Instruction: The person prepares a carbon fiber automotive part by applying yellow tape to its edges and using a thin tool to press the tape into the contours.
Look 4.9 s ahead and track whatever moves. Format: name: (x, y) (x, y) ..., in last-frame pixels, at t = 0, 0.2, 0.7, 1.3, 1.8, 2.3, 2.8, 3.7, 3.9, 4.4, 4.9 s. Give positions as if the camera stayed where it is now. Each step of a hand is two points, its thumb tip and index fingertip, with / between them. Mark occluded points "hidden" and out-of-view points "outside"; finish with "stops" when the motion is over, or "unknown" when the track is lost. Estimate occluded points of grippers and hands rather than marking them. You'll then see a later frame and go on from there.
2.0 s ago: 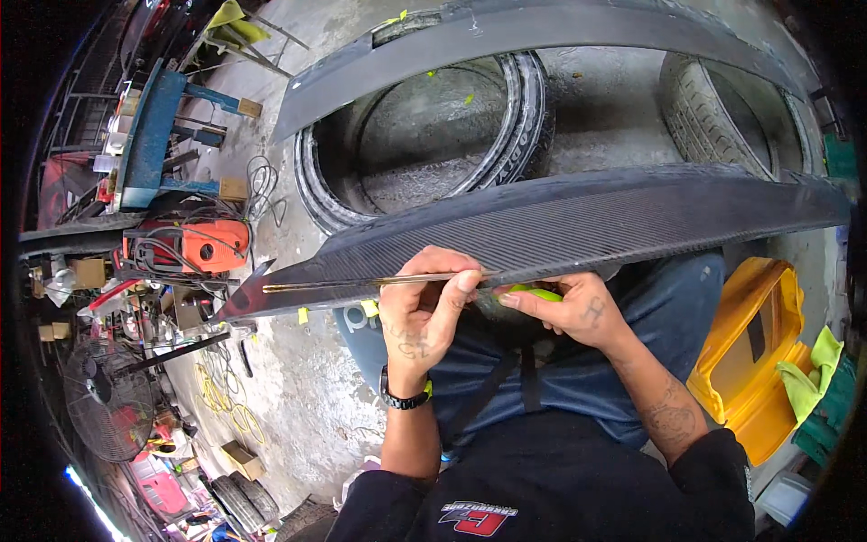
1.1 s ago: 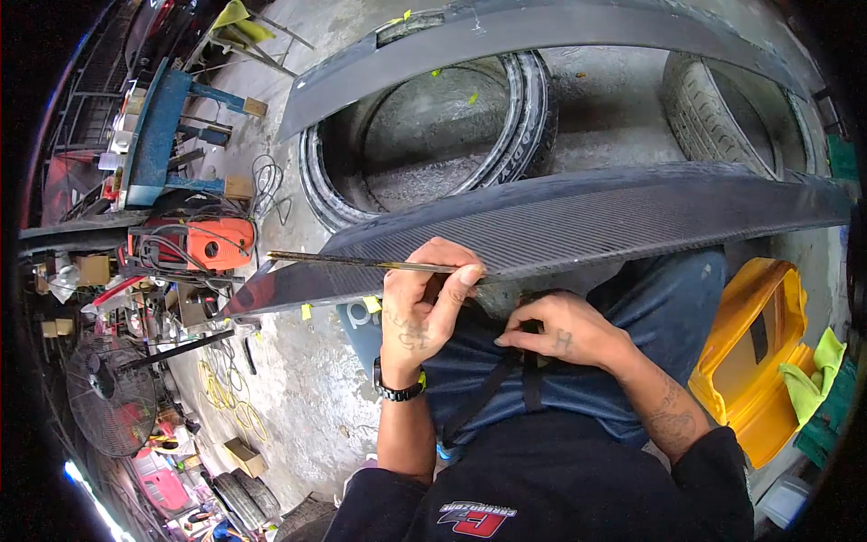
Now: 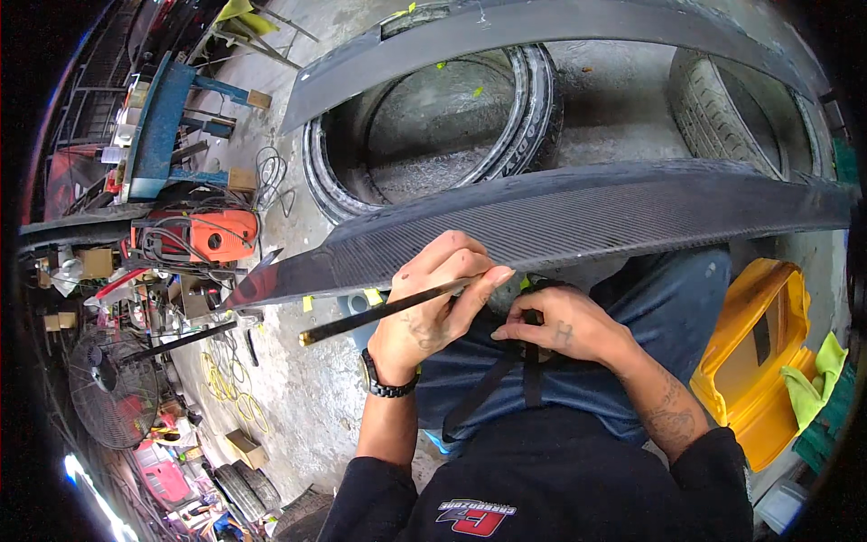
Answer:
thin metal tool: (393, 308) (396, 284) (382, 238) (397, 199) (398, 275) (416, 238) (391, 270) (399, 209) (407, 210) (434, 401) (384, 354)
roll of yellow tape: (532, 285) (534, 285) (539, 283) (538, 282) (540, 283) (542, 284) (540, 284) (540, 283) (537, 284) (574, 287) (572, 301)
left hand: (504, 272)/(489, 268) (504, 269)/(486, 267) (494, 266)/(486, 258) (486, 260)/(490, 257) (486, 276)/(497, 263) (494, 270)/(495, 259) (500, 266)/(486, 263) (490, 265)/(490, 260) (489, 265)/(492, 257) (492, 312)/(495, 270) (468, 293)/(468, 273)
right hand: (500, 337)/(519, 328) (500, 337)/(519, 328) (502, 337)/(521, 327) (503, 342)/(520, 330) (502, 343)/(519, 330) (507, 344)/(522, 332) (507, 344)/(522, 333) (506, 344)/(520, 331) (505, 343)/(521, 331) (531, 335)/(531, 321) (538, 309)/(528, 296)

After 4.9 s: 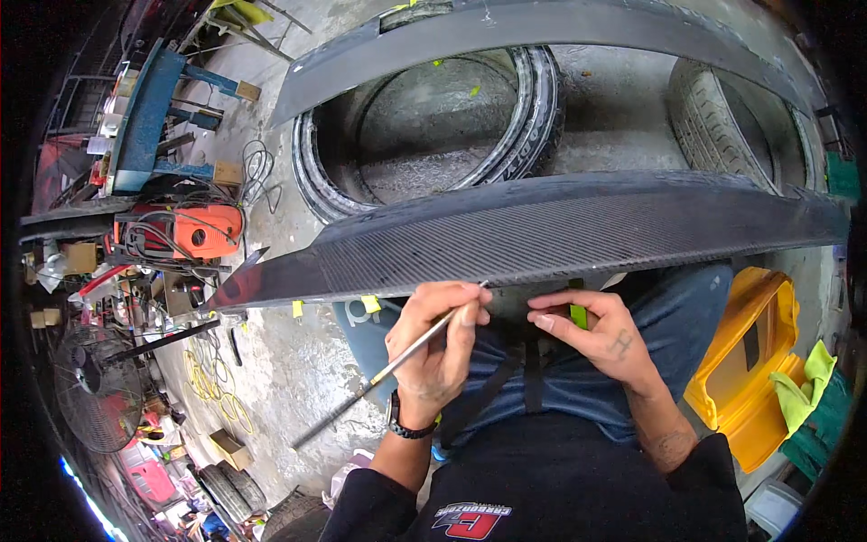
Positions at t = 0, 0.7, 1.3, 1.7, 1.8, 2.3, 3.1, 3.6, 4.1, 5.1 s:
thin metal tool: (389, 369) (375, 370) (394, 348) (396, 361) (401, 367) (374, 328) (374, 296) (391, 243) (406, 325) (424, 375)
roll of yellow tape: (578, 312) (573, 287) (553, 299) (543, 310) (542, 312) (554, 301) (562, 290) (563, 289) (560, 288) (545, 299)
long carbon fiber spoiler: (522, 230) (547, 227) (540, 229) (540, 229) (540, 229) (540, 229) (546, 229) stops
left hand: (478, 304)/(479, 284) (438, 335)/(448, 306) (478, 295)/(481, 278) (483, 339)/(482, 329) (488, 349)/(486, 338) (473, 294)/(469, 286) (495, 278)/(491, 274) (499, 278)/(499, 272) (499, 294)/(514, 276) (412, 448)/(406, 375)
right hand: (545, 319)/(534, 305) (577, 256)/(534, 292) (523, 303)/(516, 290) (511, 345)/(501, 328) (512, 347)/(502, 333) (516, 317)/(517, 306) (529, 287)/(520, 279) (529, 286)/(518, 278) (528, 288)/(518, 277) (521, 329)/(509, 322)

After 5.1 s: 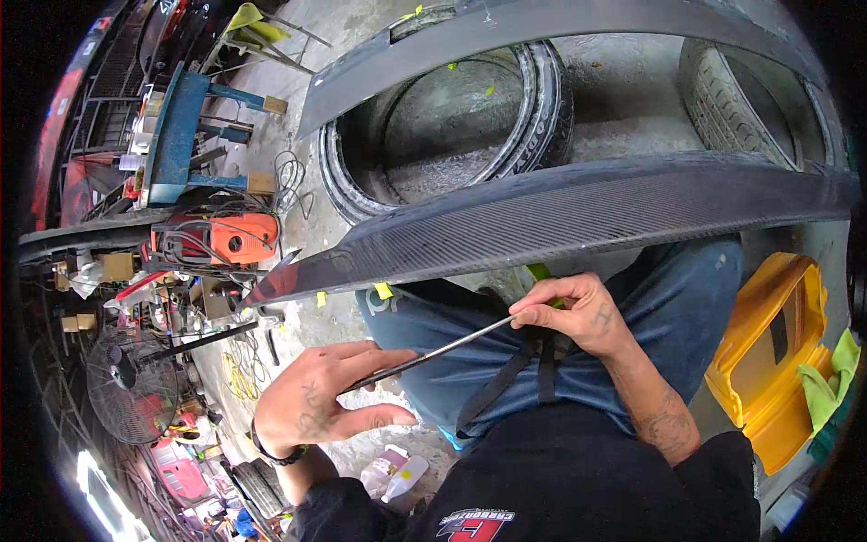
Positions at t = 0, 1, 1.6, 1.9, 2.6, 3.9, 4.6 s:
thin metal tool: (427, 356) (389, 264) (393, 259) (343, 252) (358, 258) (491, 304) (519, 326)
roll of yellow tape: (546, 285) (568, 272) (570, 274) (568, 275) (566, 276) (565, 275) (605, 300)
long carbon fiber spoiler: (545, 215) (544, 213) (547, 214) (547, 214) (550, 213) (545, 213) (497, 217)
left hand: (411, 424)/(410, 356) (464, 272)/(474, 257) (465, 271)/(476, 258) (470, 273)/(476, 254) (472, 283)/(468, 272) (479, 317)/(480, 308) (521, 340)/(516, 325)
right hand: (522, 314)/(512, 309) (537, 267)/(526, 261) (536, 270)/(522, 268) (536, 268)/(522, 263) (531, 270)/(517, 269) (528, 274)/(519, 269) (575, 301)/(570, 293)

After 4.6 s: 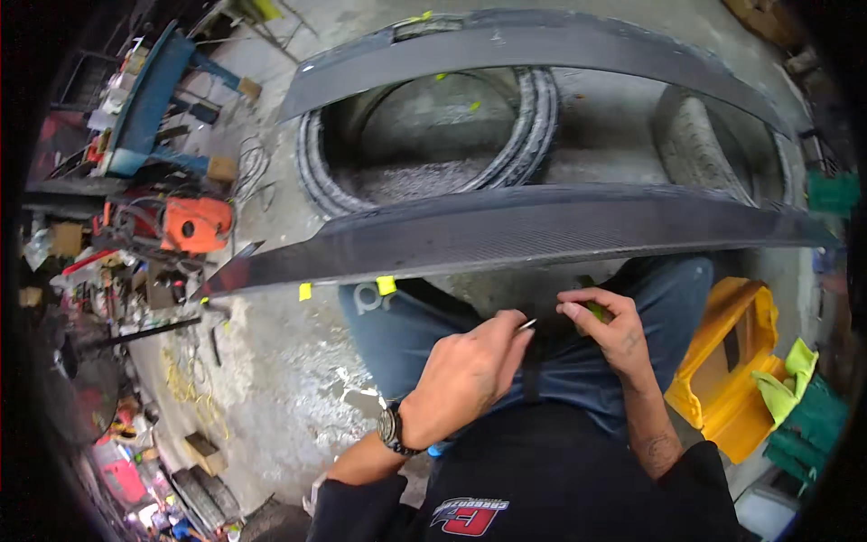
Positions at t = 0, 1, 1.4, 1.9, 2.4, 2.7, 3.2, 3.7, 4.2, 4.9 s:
thin metal tool: (522, 327) (473, 358) (463, 358) hidden hidden hidden hidden (380, 313) (376, 306) (383, 265)
roll of yellow tape: (593, 306) (587, 322) (589, 323) (586, 347) (571, 369) (567, 374) (566, 339) (553, 278) (559, 275) (562, 277)
long carbon fiber spoiler: (526, 226) (526, 226) (526, 226) (526, 226) (526, 226) (526, 226) (526, 226) (540, 222) (549, 221) (554, 222)
left hand: (523, 341)/(519, 326) (563, 350)/(540, 342) (524, 351)/(518, 341) (524, 369)/(526, 353) (550, 386)/(554, 368) (541, 381)/(546, 364) (497, 343)/(500, 314) (505, 273)/(510, 255) (502, 269)/(505, 258) (492, 267)/(512, 255)
right hand: (568, 307)/(560, 300) (606, 309)/(584, 318) (590, 339)/(575, 331) (580, 382)/(607, 360) (566, 404)/(583, 360) (563, 411)/(555, 387) (561, 361)/(556, 322) (536, 267)/(520, 259) stops

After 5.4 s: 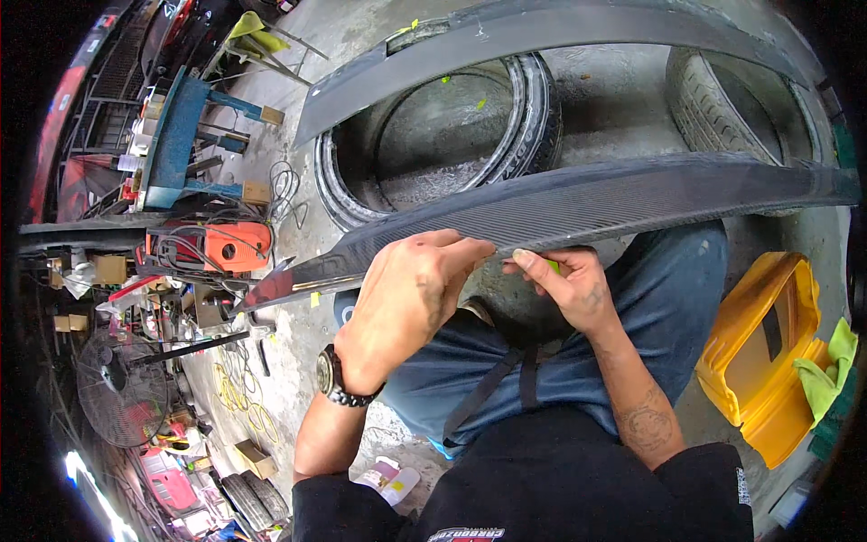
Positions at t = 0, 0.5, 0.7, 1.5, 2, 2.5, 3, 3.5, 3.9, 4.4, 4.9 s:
thin metal tool: (355, 276) (359, 288) (358, 292) (379, 342) hidden hidden hidden hidden hidden hidden hidden
roll of yellow tape: (553, 267) (555, 267) (554, 267) (558, 267) (548, 311) (551, 350) (567, 353) (554, 353) stops
long carbon fiber spoiler: (536, 210) (536, 211) (535, 211) (531, 214) (721, 183) stops
left hand: (465, 264)/(483, 247) (464, 269)/(485, 248) (466, 269)/(484, 249) (482, 287)/(495, 254) (490, 341)/(490, 328) (524, 356)/(522, 328) (528, 356)/(526, 347) (531, 368)/(525, 363) (518, 384)/(515, 374) (520, 382)/(515, 381) (513, 377)/(507, 376)
right hand: (522, 258)/(508, 260) (523, 259)/(510, 259) (523, 258)/(509, 256) (526, 259)/(512, 263) (546, 331)/(537, 313) (558, 389)/(554, 379) (561, 381)/(565, 363) (554, 383)/(555, 369) (539, 389)/(544, 375) (528, 389)/(538, 378) (529, 391)/(537, 383)

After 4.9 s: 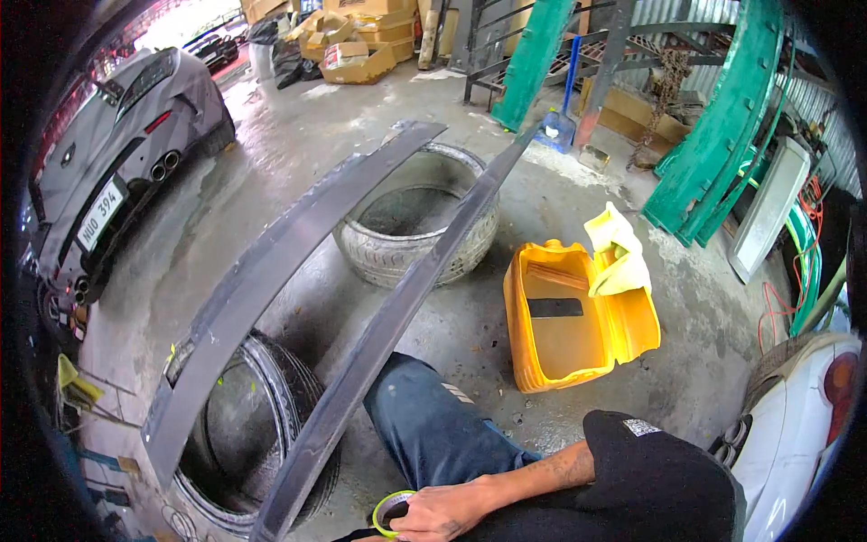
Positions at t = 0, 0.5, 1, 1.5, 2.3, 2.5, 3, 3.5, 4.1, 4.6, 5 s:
roll of yellow tape: (398, 514) (384, 509) (374, 501) (374, 498) (376, 509) (377, 502) (379, 497) (379, 497) (374, 503) (383, 507) (387, 509)
left hand: outside outside/(373, 541) (368, 538)/(357, 532) (365, 532)/(364, 532) (374, 532)/(373, 535) (374, 533)/(373, 534) (375, 527)/(372, 531) (376, 527)/(374, 531) (375, 530)/(377, 534) outside (348, 539)/(342, 533)
right hand: (409, 541)/(414, 533) (406, 540)/(386, 531) (388, 536)/(373, 529) (383, 533)/(382, 526) (388, 532)/(400, 526) (388, 532)/(403, 525) (387, 531)/(404, 523) (388, 531)/(408, 522) (385, 532)/(404, 520) (392, 513)/(401, 511) (389, 525)/(373, 516)

